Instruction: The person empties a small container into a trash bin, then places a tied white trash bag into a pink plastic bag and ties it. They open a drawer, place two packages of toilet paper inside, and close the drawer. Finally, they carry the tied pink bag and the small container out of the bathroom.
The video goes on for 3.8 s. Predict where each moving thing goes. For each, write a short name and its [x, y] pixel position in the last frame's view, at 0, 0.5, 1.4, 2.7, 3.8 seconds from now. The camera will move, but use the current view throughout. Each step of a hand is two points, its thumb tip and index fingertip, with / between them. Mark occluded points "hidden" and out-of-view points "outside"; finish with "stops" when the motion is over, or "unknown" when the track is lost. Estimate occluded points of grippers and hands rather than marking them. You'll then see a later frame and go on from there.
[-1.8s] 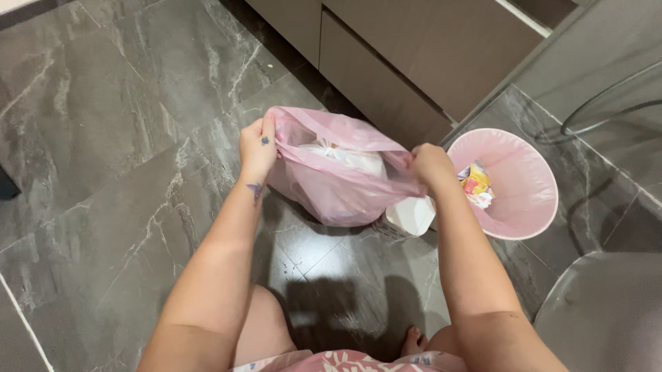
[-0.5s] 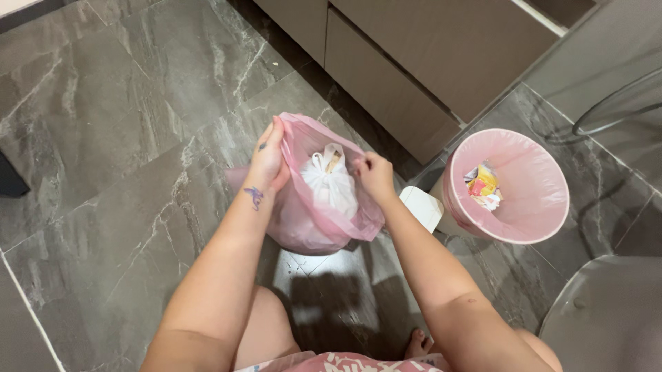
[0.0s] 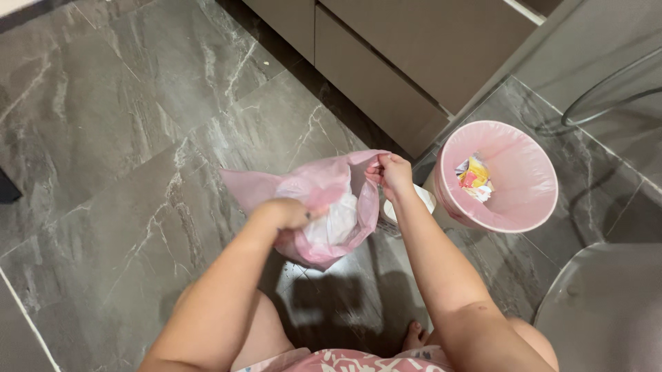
pink drawstring plastic bag: [316, 207] [326, 180] [329, 179] [338, 172] [321, 200]
tied white trash bag: [329, 215] [341, 171] [348, 178] [353, 166] hidden
left hand: [327, 211]/[301, 216] [326, 180]/[309, 156] [291, 138]/[296, 144] [283, 149]/[284, 131] [312, 151]/[312, 139]
right hand: [382, 155]/[377, 158] [391, 153]/[388, 156] [403, 144]/[398, 147] [418, 137]/[420, 133] [316, 158]/[319, 140]

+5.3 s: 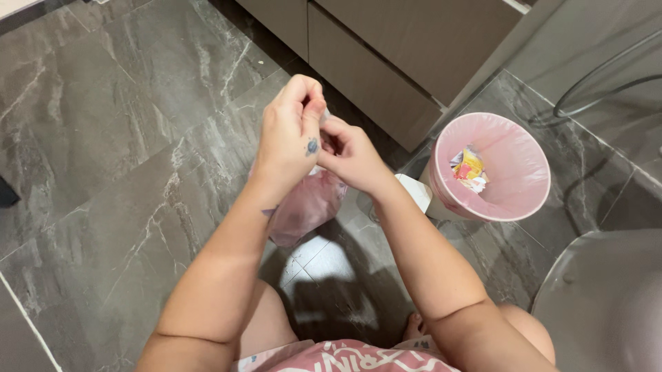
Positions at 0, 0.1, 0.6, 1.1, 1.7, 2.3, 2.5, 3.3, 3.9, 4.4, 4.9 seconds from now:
pink drawstring plastic bag: [308, 202] [309, 204] [345, 207] [347, 195] [345, 189] [344, 200] [342, 200] [332, 205] [336, 207] [335, 197] [332, 197]
left hand: [316, 98]/[317, 104] [327, 103]/[325, 107] [365, 171]/[361, 168] [362, 160]/[370, 143] [370, 154]/[371, 145] [363, 162]/[364, 163] [362, 161]/[368, 167] [338, 146]/[342, 142] [344, 161]/[352, 156] [348, 151]/[351, 148] [336, 140]/[340, 141]
right hand: [314, 153]/[311, 142] [310, 142]/[309, 141] [347, 89]/[341, 105] [391, 80]/[379, 95] [404, 79]/[391, 88] [354, 126]/[338, 108] [371, 115]/[369, 98] [334, 169]/[341, 162] [336, 166]/[341, 149] [345, 151]/[344, 150] [347, 155]/[344, 142]

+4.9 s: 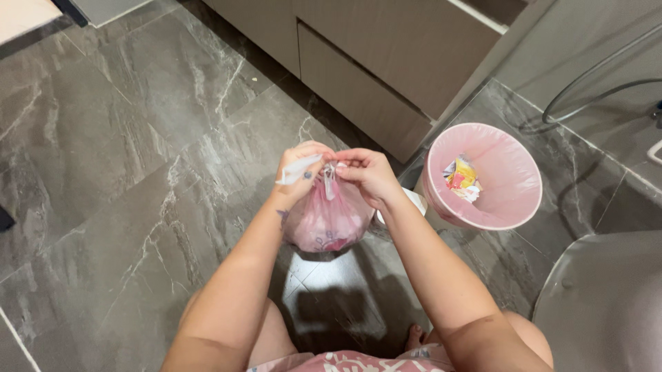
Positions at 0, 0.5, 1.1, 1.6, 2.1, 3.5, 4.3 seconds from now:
pink drawstring plastic bag: [327, 212] [328, 212] [328, 210] [329, 204] [333, 183] [329, 182] [324, 189]
left hand: [328, 156]/[332, 157] [330, 150]/[333, 153] [316, 144]/[322, 149] [301, 134]/[309, 146] [243, 164]/[244, 170] [337, 92]/[339, 115] [346, 107]/[337, 126]
right hand: [340, 170]/[337, 158] [346, 153]/[345, 156] [371, 163]/[373, 157] [400, 144]/[406, 135] [408, 141]/[419, 143] [357, 126]/[354, 130] [348, 132]/[346, 137]

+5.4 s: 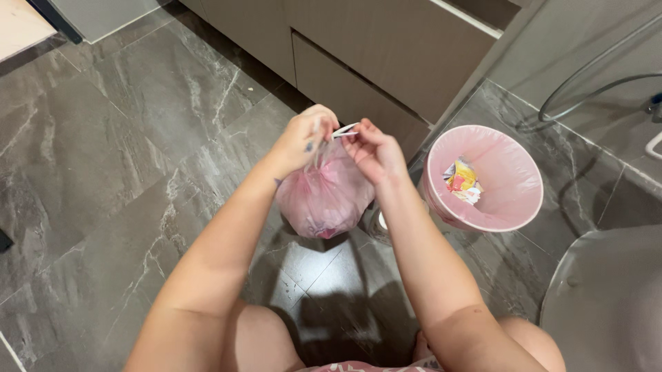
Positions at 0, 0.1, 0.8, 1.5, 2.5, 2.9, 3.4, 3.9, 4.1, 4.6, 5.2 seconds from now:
pink drawstring plastic bag: [324, 192] [323, 191] [325, 181] [328, 183] [307, 201] [341, 197] [355, 200] [360, 192] [360, 195] [405, 211] [445, 190]
trash bin with pink liner: [483, 179] [483, 179] [483, 179] [483, 179] [483, 179] [479, 181] [497, 159] [522, 134] stops
small white-lidded container: [380, 222] [380, 222] [380, 222] [380, 222] [380, 222] [380, 222] [380, 222] [396, 218] [395, 218] [460, 228] [470, 233]
left hand: [327, 121]/[329, 130] [316, 118]/[321, 134] [259, 157]/[265, 165] [233, 218]/[231, 238] [289, 183]/[299, 165] [316, 174]/[326, 159] [336, 171]/[336, 162] [337, 170]/[343, 158] [338, 173]/[343, 158] [411, 183]/[419, 167] [430, 177]/[410, 144]
right hand: [362, 126]/[361, 120] [368, 125]/[369, 119] [337, 105]/[349, 105] [365, 101]/[371, 102] [372, 218]/[363, 196] [509, 226]/[514, 231] [519, 199]/[508, 198] [407, 244]/[415, 197] [403, 249]/[396, 197] [459, 256]/[469, 207] [461, 260]/[478, 214]

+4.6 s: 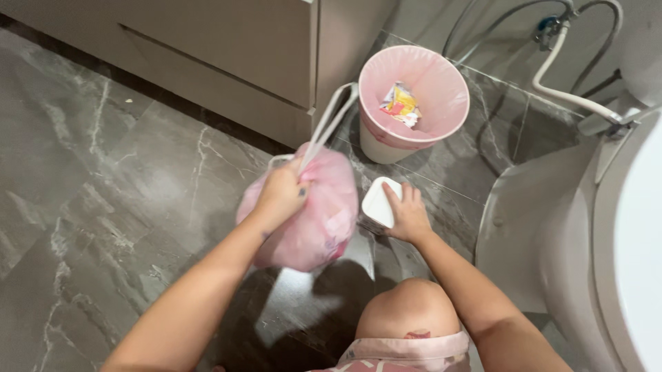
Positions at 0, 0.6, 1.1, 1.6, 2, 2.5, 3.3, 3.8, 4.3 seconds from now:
pink drawstring plastic bag: [307, 212] [354, 172] [327, 156] stops
small white-lidded container: [383, 204] [393, 206] [363, 212] stops
sealed toilet paper pack with bear print: hidden hidden hidden outside outside outside outside outside [179, 175]
left hand: [306, 180]/[312, 159] [336, 163]/[306, 131] [333, 163]/[331, 115] outside outside outside outside outside [71, 160]/[107, 154]
right hand: [386, 233]/[384, 183] [391, 236]/[397, 185] [352, 175]/[351, 135] outside outside outside outside outside [255, 192]/[247, 184]

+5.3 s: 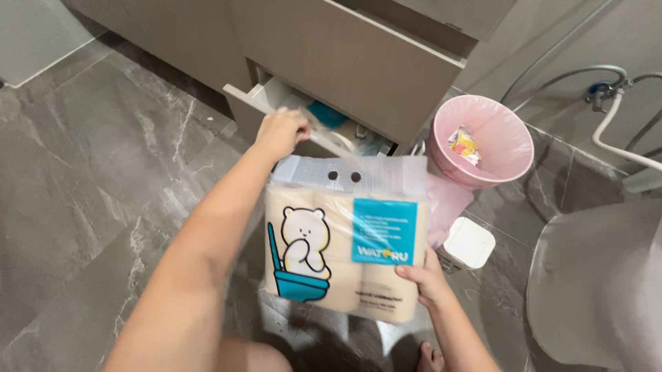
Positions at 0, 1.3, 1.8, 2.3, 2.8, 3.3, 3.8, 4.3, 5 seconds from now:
sealed toilet paper pack with bear print: [346, 243] [368, 210] [272, 180] [280, 153] [258, 168] stops
opened toilet paper pack with bear print: [336, 122] [269, 222] [241, 248] [248, 245] [256, 241] [238, 228] [242, 223] [258, 215] [265, 210]
vanity drawer with white interior: [305, 129] [234, 224] [234, 224] [234, 224] [234, 224] [234, 224] [246, 216] [257, 208] [252, 211]
left hand: [306, 136]/[306, 133] [320, 218]/[331, 181] [277, 244]/[277, 200] [279, 252]/[284, 200] [238, 250]/[207, 205] [256, 296]/[263, 265] [230, 289]/[158, 277] [226, 262]/[177, 250] [149, 170]/[206, 163]
right hand: [399, 268]/[399, 236] [441, 233]/[418, 223] [362, 173]/[340, 172] [332, 154]/[350, 156] [280, 237]/[301, 191] [279, 249]/[268, 213] [300, 216]/[300, 185] [278, 158]/[274, 171] [239, 274]/[237, 284]

